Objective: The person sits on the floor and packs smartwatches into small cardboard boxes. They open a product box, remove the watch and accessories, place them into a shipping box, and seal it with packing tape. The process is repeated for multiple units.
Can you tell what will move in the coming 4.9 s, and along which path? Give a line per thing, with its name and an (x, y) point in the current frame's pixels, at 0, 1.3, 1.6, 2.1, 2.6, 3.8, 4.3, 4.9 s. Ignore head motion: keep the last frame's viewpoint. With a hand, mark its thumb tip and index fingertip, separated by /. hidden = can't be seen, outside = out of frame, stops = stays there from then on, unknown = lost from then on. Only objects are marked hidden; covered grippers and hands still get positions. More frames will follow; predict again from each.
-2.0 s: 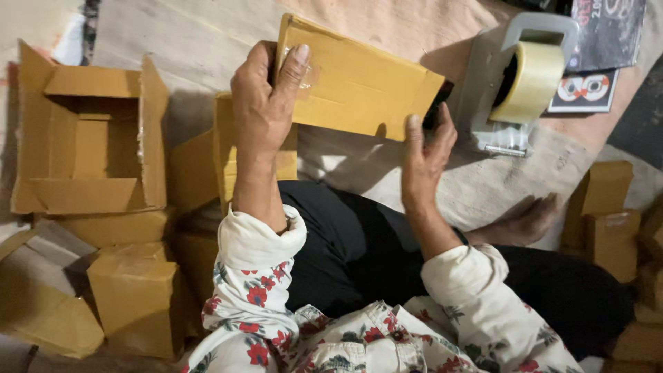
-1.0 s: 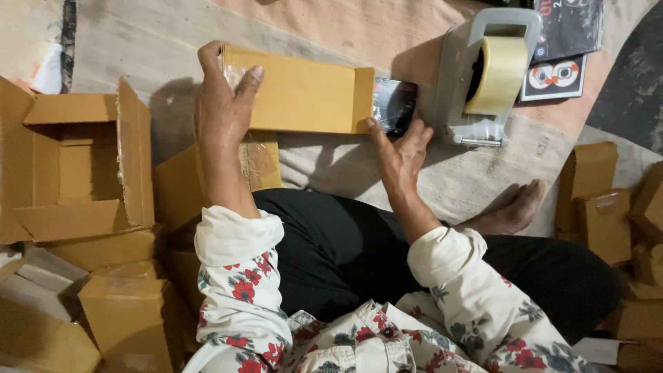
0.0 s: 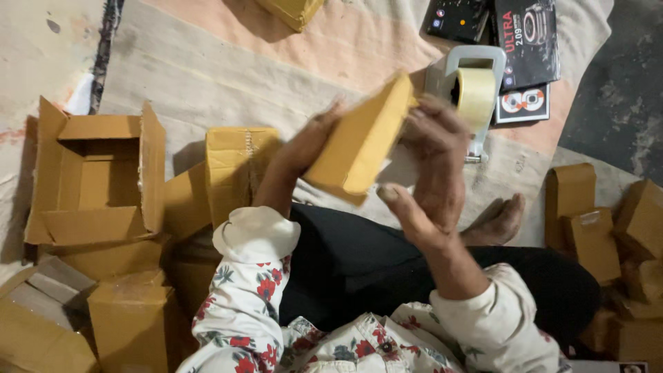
flat yellow-brown cardboard box: (360, 140) (384, 157) (376, 143) (382, 132) (379, 136) (363, 136) (360, 138) (352, 136)
left hand: (339, 103)/(352, 110) (362, 125)/(384, 113) (353, 129)/(366, 124) (363, 118)/(377, 101) (366, 103)/(378, 106) (351, 110)/(357, 104) (344, 113)/(352, 112) (337, 113)/(346, 109)
right hand: (389, 193)/(416, 116) (414, 136)/(406, 124) (408, 144)/(405, 137) (420, 117)/(418, 98) (415, 122)/(405, 114) (408, 114)/(394, 108) (404, 114)/(387, 112) (391, 108)/(381, 107)

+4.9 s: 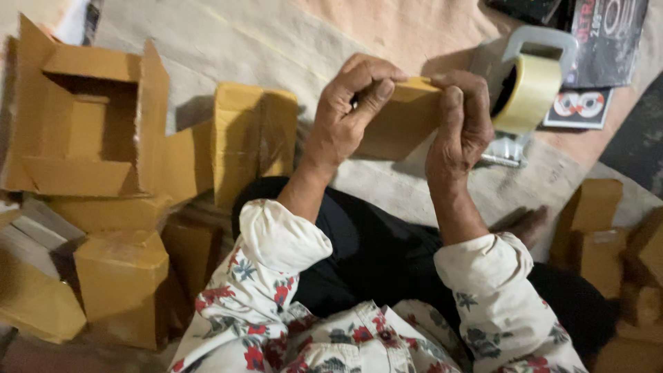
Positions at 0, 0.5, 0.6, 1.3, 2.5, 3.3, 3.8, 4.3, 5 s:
flat yellow-brown cardboard box: (402, 117) (417, 125) (423, 124) (375, 115) (381, 121) (401, 120) (381, 127) (387, 133) (396, 135)
strip of clear packing tape: hidden hidden hidden hidden (468, 173) (456, 169) (394, 132) (402, 143) hidden
left hand: (392, 88)/(403, 84) (409, 131)/(423, 105) (411, 135)/(429, 109) (452, 122)/(455, 127) (451, 117)/(464, 115) (403, 122)/(390, 110) (378, 149)/(364, 134) (379, 154)/(365, 137) (372, 170)/(399, 129)
right hand: (455, 91)/(441, 89) (447, 126)/(445, 108) (455, 129)/(452, 109) (507, 144)/(504, 149) (483, 187)/(468, 196) (459, 178)/(443, 194) (398, 138)/(400, 158) (392, 147)/(399, 163) (382, 152)/(393, 164)

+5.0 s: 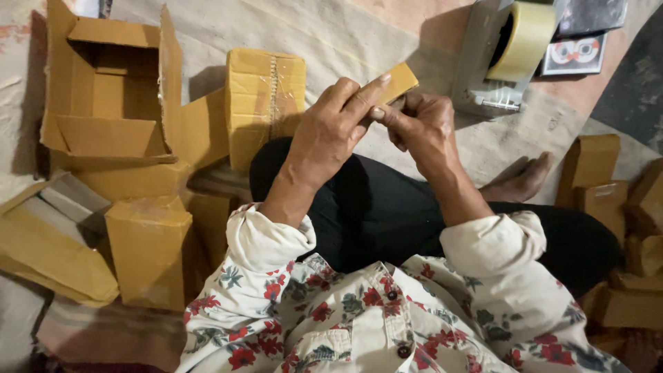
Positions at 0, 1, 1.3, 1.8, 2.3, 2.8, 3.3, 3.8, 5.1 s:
flat yellow-brown cardboard box: (388, 89) (399, 105) (407, 106) (394, 99) (382, 64) (387, 52) (386, 47) (390, 68) (387, 50)
left hand: (367, 127)/(390, 77) (345, 64)/(332, 79) (384, 64)/(337, 40) (366, 39)/(332, 33) (385, 34)/(328, 14) (376, 15)/(340, 13) (385, 21)/(353, 21) outside/(339, 3) (388, 8)/(347, 9)
right hand: (376, 109)/(387, 122) (454, 115)/(454, 91) (455, 100)/(464, 83) (445, 79)/(446, 76) (401, 39)/(446, 25) (418, 20)/(432, 31) (395, 27)/(427, 28) (394, 66)/(432, 31) (409, 10)/(430, 18)

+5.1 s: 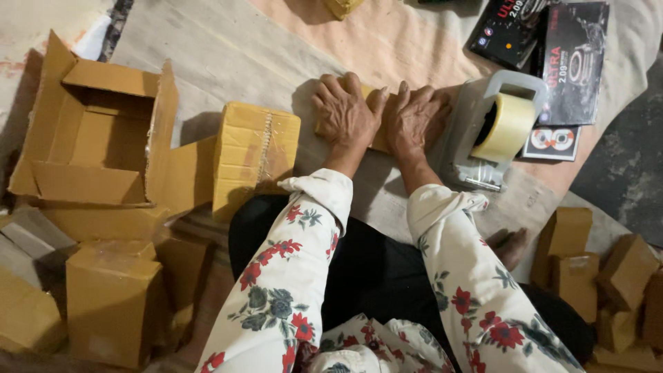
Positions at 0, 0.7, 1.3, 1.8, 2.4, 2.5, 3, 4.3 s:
flat yellow-brown cardboard box: (379, 119) (385, 118) (386, 137) (646, 249) hidden hidden hidden hidden
white smartwatch product box: hidden outside outside outside outside outside (394, 93) (366, 128)
left hand: (385, 87)/(348, 81) (380, 80)/(348, 77) (346, 64)/(331, 60) (371, 177)/(367, 178) (385, 180)/(375, 171) (392, 185)/(378, 175) (379, 103)/(357, 99) (338, 118)/(321, 104)
right hand: (401, 89)/(417, 98) (414, 80)/(427, 87) (421, 138)/(431, 135) (597, 267)/(590, 259) (477, 57)/(480, 28) outside (395, 118)/(411, 99) (399, 150)/(396, 145)

